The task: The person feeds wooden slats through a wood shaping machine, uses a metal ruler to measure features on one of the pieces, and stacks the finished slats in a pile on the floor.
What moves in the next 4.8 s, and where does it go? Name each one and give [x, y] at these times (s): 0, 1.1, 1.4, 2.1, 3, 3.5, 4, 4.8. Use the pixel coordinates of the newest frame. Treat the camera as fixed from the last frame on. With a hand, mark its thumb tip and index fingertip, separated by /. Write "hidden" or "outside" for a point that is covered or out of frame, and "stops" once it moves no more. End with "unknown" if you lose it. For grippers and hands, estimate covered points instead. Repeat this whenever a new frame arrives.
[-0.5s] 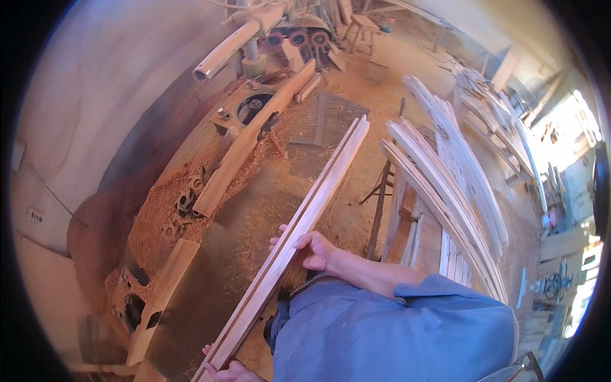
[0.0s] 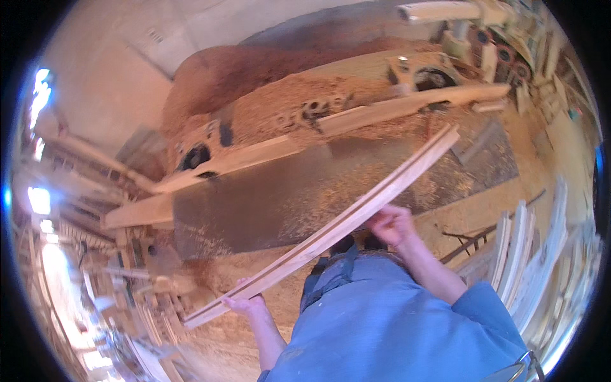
long grooved wooden slat: [329, 234] [263, 188] [293, 208] [335, 231] [354, 240] [347, 241] [350, 241] [329, 242]
metal try square ruler: [476, 144] [476, 144] [476, 144] [476, 144] [480, 140] [473, 147] [463, 121] [397, 83]
red pencil: [427, 129] [427, 129] [427, 129] [430, 118] [448, 149] [437, 151] [472, 102] [398, 87]
left hand: [221, 302]/[233, 282] [210, 201]/[214, 204] [219, 219]/[225, 223] [245, 235]/[247, 238] [278, 233]/[282, 240] [281, 235]/[283, 246] [287, 233]/[288, 246] [290, 236]/[284, 252]
right hand: [384, 204]/[374, 196] [352, 165]/[353, 167] [347, 209]/[347, 208] [416, 137]/[423, 134] [453, 168]/[454, 161] [442, 170]/[443, 165] [467, 125]/[462, 122] [354, 94]/[356, 93]

